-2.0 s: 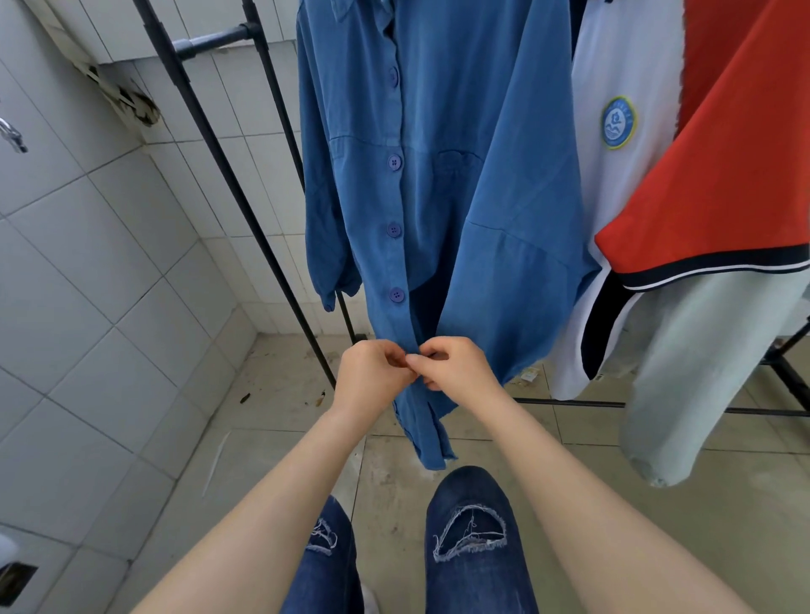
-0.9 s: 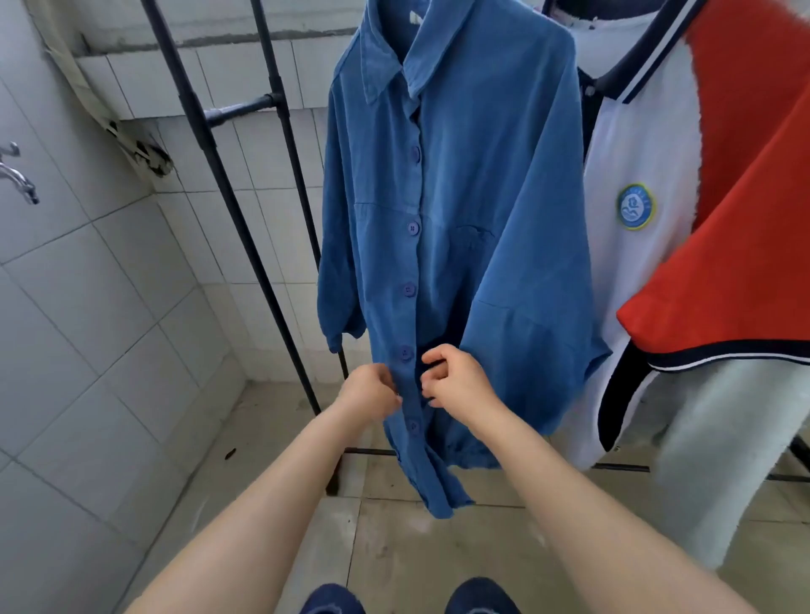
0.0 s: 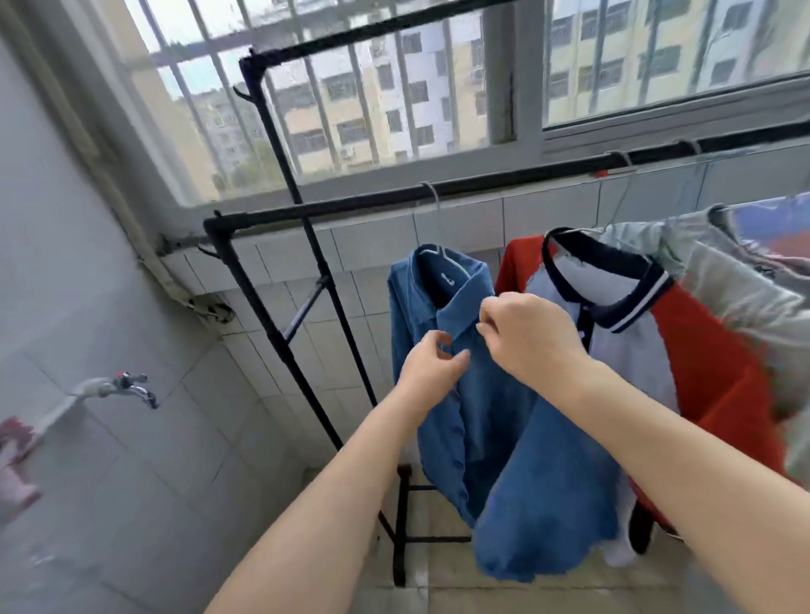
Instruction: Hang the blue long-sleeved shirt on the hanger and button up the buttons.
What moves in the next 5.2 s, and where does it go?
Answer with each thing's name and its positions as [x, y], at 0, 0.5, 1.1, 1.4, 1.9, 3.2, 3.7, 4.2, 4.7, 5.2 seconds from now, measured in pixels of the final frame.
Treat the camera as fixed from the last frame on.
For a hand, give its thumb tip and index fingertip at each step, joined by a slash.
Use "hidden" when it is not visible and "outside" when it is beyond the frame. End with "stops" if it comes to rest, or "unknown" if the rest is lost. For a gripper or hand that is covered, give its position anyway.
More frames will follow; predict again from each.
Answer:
blue long-sleeved shirt on hanger: [494, 418] [533, 433] [517, 409] [491, 401] [435, 423] [396, 392] [390, 337] [390, 337] [388, 396] [407, 399]
red and white polo shirt on hanger: [652, 367] [652, 367] [652, 367] [652, 367] [652, 367] [652, 367] [613, 385] [573, 399] [487, 416] [477, 417]
left hand: [469, 350]/[455, 339] [543, 317]/[511, 332] [507, 316]/[504, 330] [433, 296]/[440, 306] [385, 269]/[393, 284] [346, 278]/[335, 262] [503, 252]/[495, 241] [463, 258]/[446, 233] [326, 291]/[315, 287] [367, 309]/[360, 296]
right hand: [482, 323]/[489, 320] [580, 390]/[533, 376] [514, 346]/[515, 314] [475, 299]/[483, 304] [385, 303]/[380, 301] [398, 279]/[390, 258] [631, 223]/[638, 215] [564, 253]/[589, 271] [477, 263]/[484, 286] [452, 268]/[461, 288]

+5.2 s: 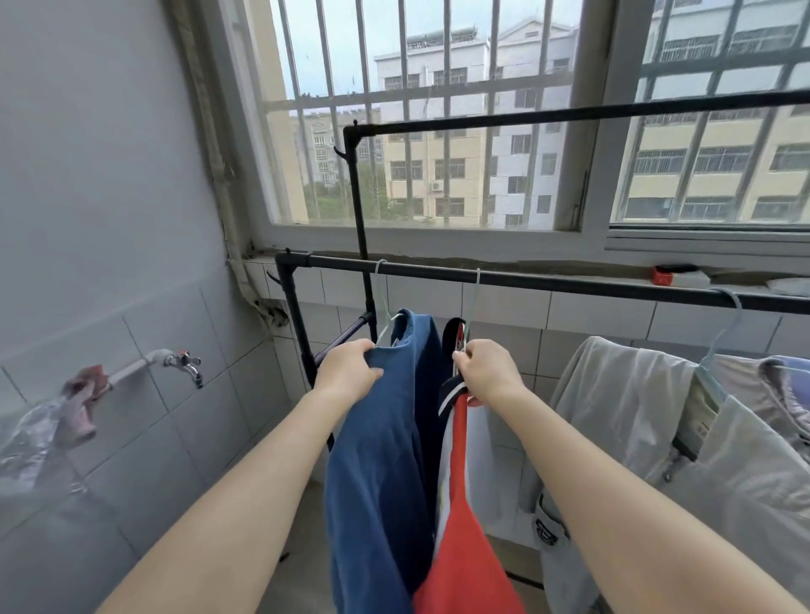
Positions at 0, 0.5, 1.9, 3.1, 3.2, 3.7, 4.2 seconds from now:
blue long-sleeved shirt on hanger: [380, 462] [374, 464] [404, 416] stops
red and white polo shirt on hanger: [462, 494] [467, 495] [478, 502] [473, 481] [469, 481] [466, 481] [470, 476]
pale gray-green garment on hanger: [671, 456] [671, 456] [647, 496] [542, 490] [536, 489] [561, 495] [579, 498]
left hand: [377, 365]/[377, 350] [373, 364]/[372, 352] [482, 379]/[464, 351] [461, 372]/[468, 346] stops
right hand: [461, 350]/[463, 371] [467, 349]/[472, 365] [617, 339]/[619, 340] [553, 371]/[560, 377] [547, 370]/[551, 374] [559, 371]/[555, 376] [577, 358]/[568, 368]

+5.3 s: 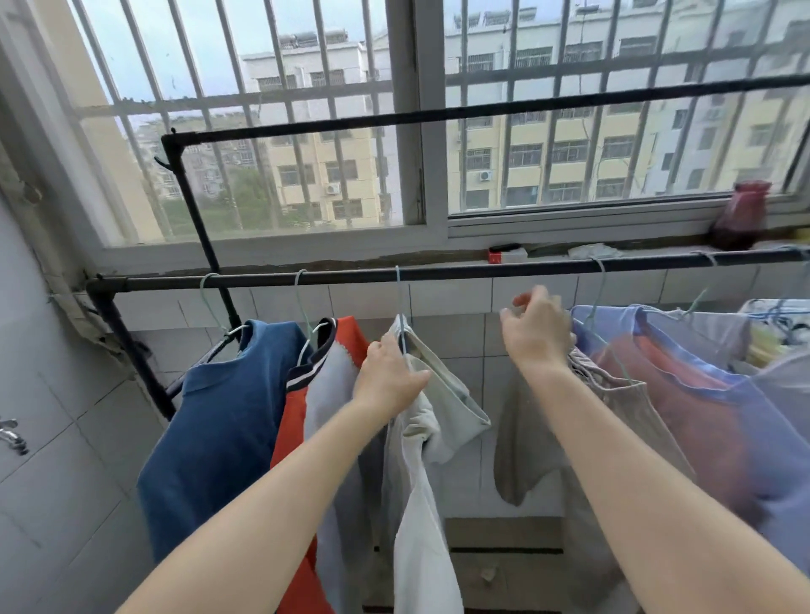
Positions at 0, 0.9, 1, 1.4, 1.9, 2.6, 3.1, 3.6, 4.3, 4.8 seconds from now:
pale gray-green garment on hanger: [418, 462] [445, 477] [439, 472] [410, 473] [431, 468] [431, 476] [427, 421] stops
beige elastic-waist pants on hanger: [607, 430] [546, 452] [529, 446] [502, 447] [546, 445] [539, 446] [552, 455] [595, 458] [550, 457] [560, 457]
pink and lavender top on hanger: [696, 418] [696, 418] [696, 418] [696, 418] [696, 418] [696, 418] [687, 430] [703, 456] [606, 451] [666, 468]
left hand: [423, 370]/[398, 338] [411, 360]/[411, 344] [406, 360]/[409, 344] [396, 361]/[408, 332] [400, 360]/[406, 340] [422, 348]/[414, 321] [512, 361]/[499, 351] [520, 358]/[520, 352] [508, 356]/[506, 348] [508, 356]/[507, 349]
right hand: [504, 308]/[515, 303] [517, 353]/[515, 367] [507, 354]/[505, 364] [506, 354]/[497, 356] [523, 353]/[511, 355] [511, 349]/[511, 355] [696, 324]/[705, 310] [669, 349]/[673, 381] [619, 357]/[613, 377] [646, 365]/[633, 381]

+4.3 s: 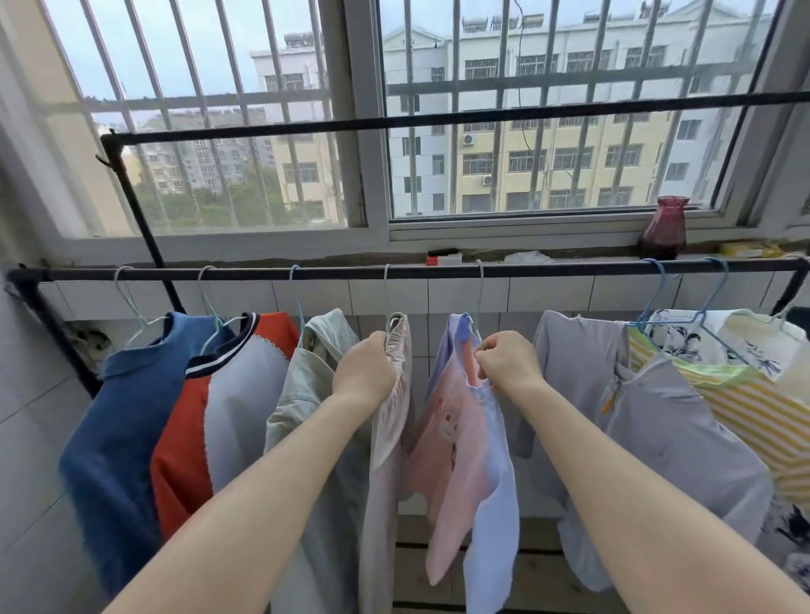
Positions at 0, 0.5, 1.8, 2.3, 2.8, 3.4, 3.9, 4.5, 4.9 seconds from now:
beige elastic-waist pants on hanger: [386, 443] [399, 443] [401, 415] stops
pink and lavender top on hanger: [468, 443] [517, 459] [492, 452] [499, 465] [519, 469] [499, 465] [493, 461] [497, 478] [488, 401]
gray long-sleeved top on hanger: [652, 424] [652, 424] [652, 424] [667, 463] [631, 468] [606, 465] [631, 472] [580, 462] [591, 472]
yellow striped top on hanger: [747, 411] [747, 411] [747, 411] [747, 411] [747, 411] [747, 411] [747, 411] [747, 411] [729, 430]
left hand: [384, 352]/[388, 345] [384, 353]/[389, 346] [459, 339]/[440, 326] [501, 364]/[498, 356] [506, 369]/[508, 361] [494, 368]/[494, 361] [497, 370]/[497, 363] [523, 345]/[514, 320] [597, 360]/[569, 357]
right hand: [487, 356]/[480, 374] [509, 364]/[497, 379] [502, 347]/[497, 360] [669, 380]/[671, 394] [619, 387]/[640, 391] [605, 375]/[625, 389] [616, 376]/[631, 390] [624, 357]/[628, 358] [748, 350]/[744, 356]

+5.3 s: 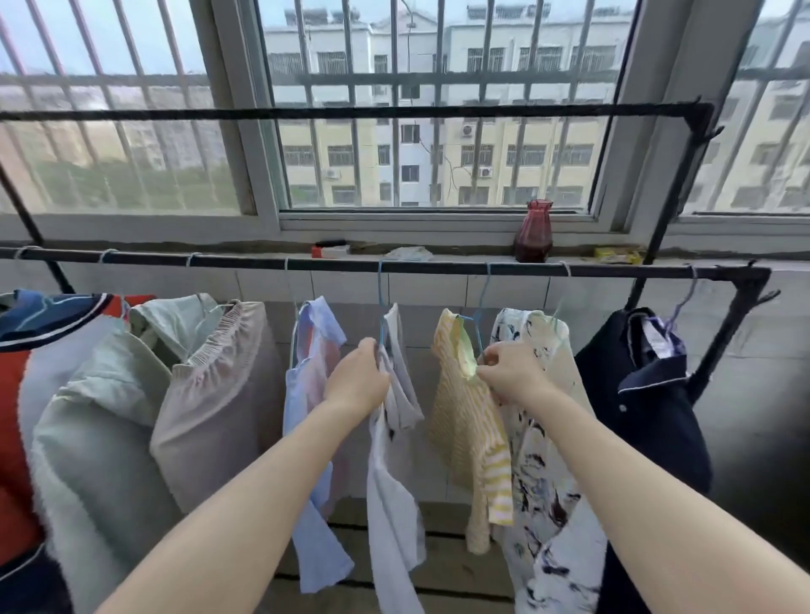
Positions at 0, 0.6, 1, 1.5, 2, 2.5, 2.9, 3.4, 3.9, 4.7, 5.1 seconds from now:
gray long-sleeved top on hanger: [392, 449] [375, 443] [384, 442] [383, 447] [373, 396] stops
yellow striped top on hanger: [471, 418] [450, 424] [469, 432] [472, 436] [455, 438] [471, 436] [472, 437] [468, 437] [472, 438] [460, 380] [460, 380]
white shirt with black print on hanger: [551, 468] [551, 468] [551, 468] [551, 468] [554, 458] [581, 456] [592, 459] [603, 469] [591, 470] [608, 475] [626, 476]
navy collared shirt on hanger: [652, 418] [652, 418] [652, 418] [652, 418] [652, 418] [652, 418] [652, 418] [652, 418] [652, 418] [660, 482] [676, 481]
left hand: [375, 368]/[374, 350] [360, 368]/[372, 333] [359, 369]/[373, 337] [388, 351]/[381, 328] [476, 360]/[450, 338] [466, 368]/[463, 344] [468, 365]/[463, 341] [471, 365]/[466, 343] [471, 365]/[467, 342] [577, 364]/[536, 341] [569, 384]/[567, 366]
right hand: [487, 372]/[486, 380] [471, 367]/[466, 375] [480, 367]/[473, 375] [476, 359]/[480, 367] [559, 344]/[565, 368] [568, 340]/[578, 370] [577, 341]/[584, 373] [570, 341]/[583, 373] [566, 350]/[581, 374] [647, 354]/[667, 348] [675, 393]/[660, 343]

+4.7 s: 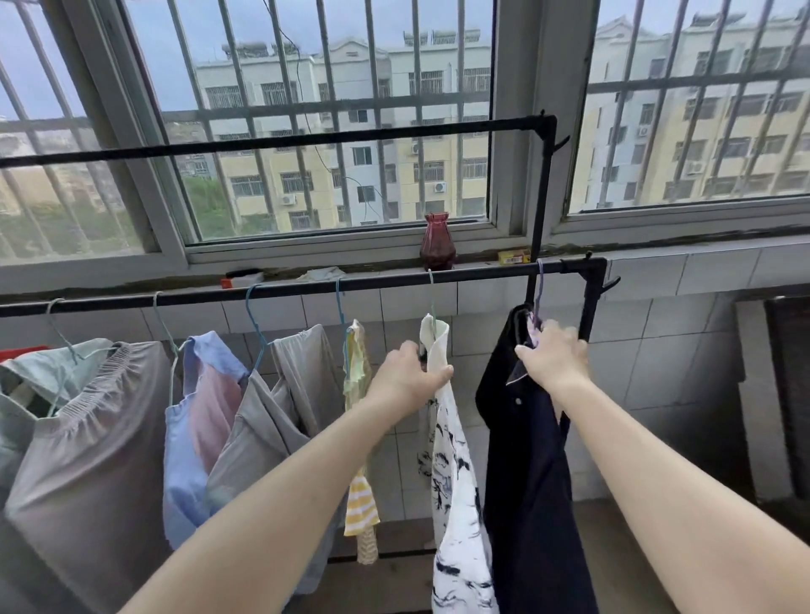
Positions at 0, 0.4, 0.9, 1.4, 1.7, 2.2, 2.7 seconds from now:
white shirt with black print on hanger: [452, 468] [468, 468] [461, 473] [461, 474] [470, 474] [476, 471] [472, 481]
navy collared shirt on hanger: [532, 468] [540, 466] [534, 464] [530, 463] [541, 463] [558, 467] [558, 471]
left hand: [447, 365]/[417, 347] [450, 385]/[449, 368] [441, 386]/[444, 366] [435, 386]/[439, 367] [438, 385]/[440, 364] [441, 384]/[441, 365] [447, 387]/[432, 361]
right hand: [520, 347]/[540, 340] [545, 381]/[535, 336] [542, 377]/[520, 339] [549, 375]/[522, 335] [559, 372]/[532, 330] [566, 372]/[540, 330] [550, 373]/[540, 351]

